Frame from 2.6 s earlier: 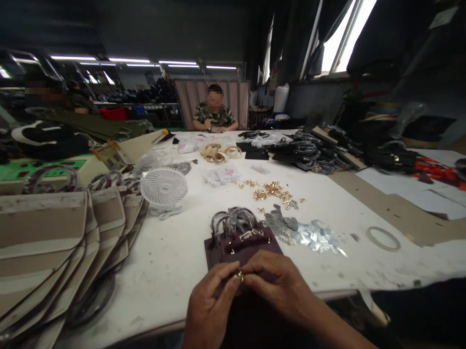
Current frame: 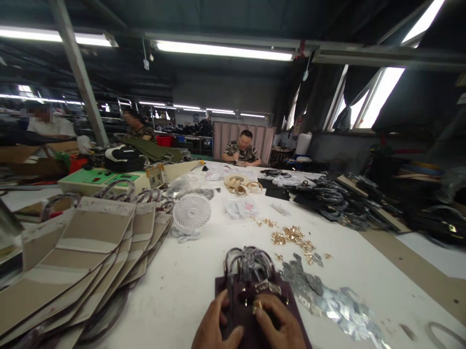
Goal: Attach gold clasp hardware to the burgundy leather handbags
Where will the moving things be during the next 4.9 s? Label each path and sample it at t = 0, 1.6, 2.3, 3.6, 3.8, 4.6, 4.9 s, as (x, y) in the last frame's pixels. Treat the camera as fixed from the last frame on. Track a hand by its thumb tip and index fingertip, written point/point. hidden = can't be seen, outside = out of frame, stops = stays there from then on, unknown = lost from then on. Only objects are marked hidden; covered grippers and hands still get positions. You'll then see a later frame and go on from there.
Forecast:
burgundy leather handbag: (256, 315) (259, 313) (271, 335) (268, 337) (268, 338) (268, 334) (267, 333)
gold clasp: (257, 306) (281, 288) (275, 290) (274, 289) (273, 290) stops
left hand: (232, 323)/(226, 288) (253, 273)/(262, 276) (252, 274)/(261, 273) (250, 273)/(260, 272) stops
right hand: (256, 305)/(255, 309) (283, 287)/(275, 279) (278, 291)/(269, 283) (279, 294)/(274, 291) (277, 295)/(271, 293) stops

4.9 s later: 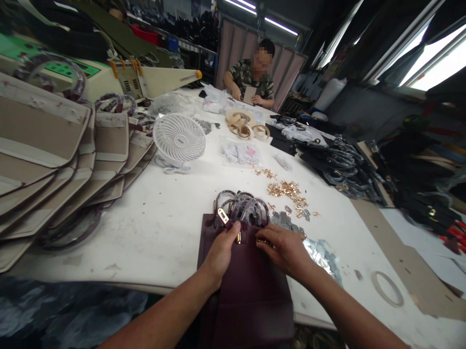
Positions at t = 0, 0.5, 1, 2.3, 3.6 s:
burgundy leather handbag: (246, 273) (246, 274) (247, 276) (244, 275) (250, 293)
left hand: (239, 222)/(249, 222) (239, 222)/(251, 227) (241, 224)/(253, 227) (240, 224)/(249, 226) (244, 230)/(258, 236)
right hand: (260, 243)/(257, 241) (260, 242)/(258, 242) (258, 241)/(255, 239) (258, 243)/(254, 243) (278, 274)/(267, 252)

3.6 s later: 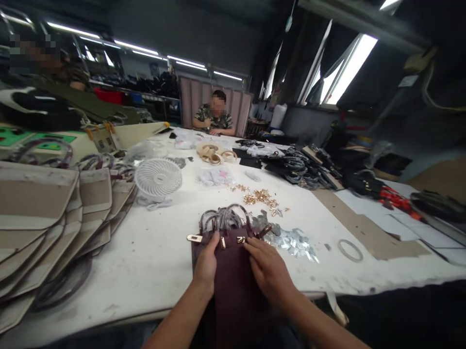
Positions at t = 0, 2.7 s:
burgundy leather handbag: (234, 273) (239, 264)
small gold strap loop: (223, 242) (236, 238)
left hand: (223, 232)/(237, 235) (226, 247)/(226, 231)
right hand: (256, 257)/(244, 244) (239, 232)/(236, 234)

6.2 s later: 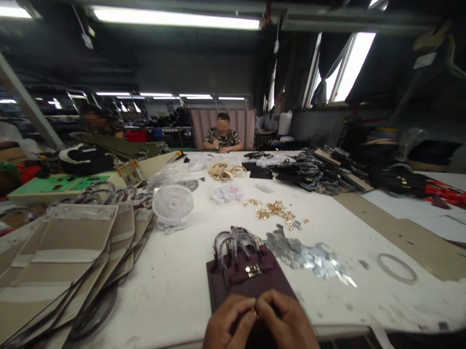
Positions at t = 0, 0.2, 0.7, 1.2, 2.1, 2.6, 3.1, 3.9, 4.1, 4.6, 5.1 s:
burgundy leather handbag: (251, 289) (251, 289) (251, 289) (251, 289) (251, 289) (251, 289) (244, 289) (260, 301) (261, 305) (256, 304) (253, 304)
gold clasp: (256, 306) (252, 300) (250, 305) (252, 301) (255, 311) (253, 297) (260, 285) (270, 267) (273, 270) (265, 273) (265, 272)
left hand: (254, 316)/(259, 310) (248, 303)/(248, 296) (246, 309)/(251, 292) (249, 308)/(249, 298) (251, 316)/(257, 313) (247, 305)/(247, 288) (230, 302)/(226, 272) (242, 266)/(247, 262) (240, 265)/(251, 264) (238, 265)/(251, 264) (236, 263)/(248, 261)
right hand: (257, 301)/(261, 322) (257, 295)/(258, 311) (251, 302)/(249, 298) (257, 300)/(260, 312) (259, 304)/(261, 316) (255, 297)/(252, 293) (248, 292)/(247, 288) (269, 268)/(269, 269) (272, 272)/(269, 273) (263, 274)/(258, 272) (263, 273)/(254, 270)

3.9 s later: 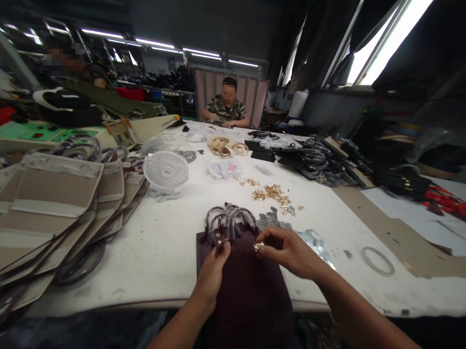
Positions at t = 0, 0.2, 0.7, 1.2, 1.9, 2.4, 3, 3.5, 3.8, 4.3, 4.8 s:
burgundy leather handbag: (244, 276) (244, 280) (239, 278) (236, 277) (238, 275) (237, 276) (239, 278) (242, 278) (243, 277) (245, 272) (236, 287)
gold clasp: (258, 247) (260, 250) (252, 251) (251, 250) (252, 248) (249, 250) (247, 248) stops
small gold strap loop: hidden hidden hidden hidden hidden hidden hidden hidden hidden (284, 207) (231, 262)
left hand: (230, 243)/(236, 239) (229, 242)/(239, 242) (227, 241)/(239, 242) (225, 240)/(237, 239) (227, 239)/(239, 239) (226, 240)/(238, 239) (225, 239)/(235, 241) (227, 240)/(232, 238) (224, 248)/(230, 242) (224, 246)/(232, 251) (219, 247)/(231, 249)
right hand: (259, 250)/(258, 251) (260, 253)/(257, 252) (250, 252)/(245, 250) (250, 251)/(242, 247) (252, 250)/(244, 246) (247, 251)/(242, 251) (245, 252)/(239, 248) (241, 248)/(239, 244) (284, 222)/(281, 222) (284, 210)/(285, 211) (231, 266)/(231, 265)

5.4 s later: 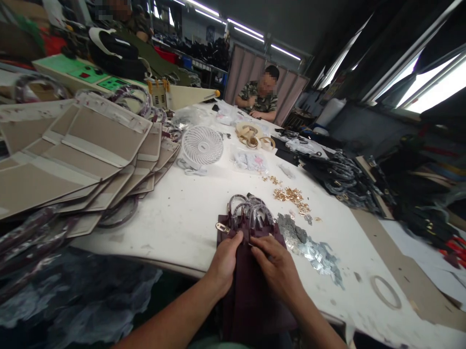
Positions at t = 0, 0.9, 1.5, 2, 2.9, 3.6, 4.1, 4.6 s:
burgundy leather handbag: (252, 271) (252, 272) (251, 271) (253, 272) (253, 271) (254, 271) (260, 268) (272, 251)
small gold strap loop: (250, 244) (254, 247) (254, 244) (253, 242) (253, 242) (253, 241) (257, 239) (260, 233)
left hand: (243, 232)/(254, 236) (242, 234)/(236, 253) (246, 236)/(239, 257) (248, 236)/(243, 257) (249, 238)/(247, 257) (251, 236)/(251, 255) (252, 235)/(248, 252) (252, 228)/(241, 213)
right hand: (255, 250)/(248, 242) (253, 247)/(256, 252) (253, 246)/(256, 251) (254, 247)/(252, 244) (254, 243)/(253, 240) (256, 245)/(253, 246) (261, 243)/(255, 237) (320, 211)/(320, 210)

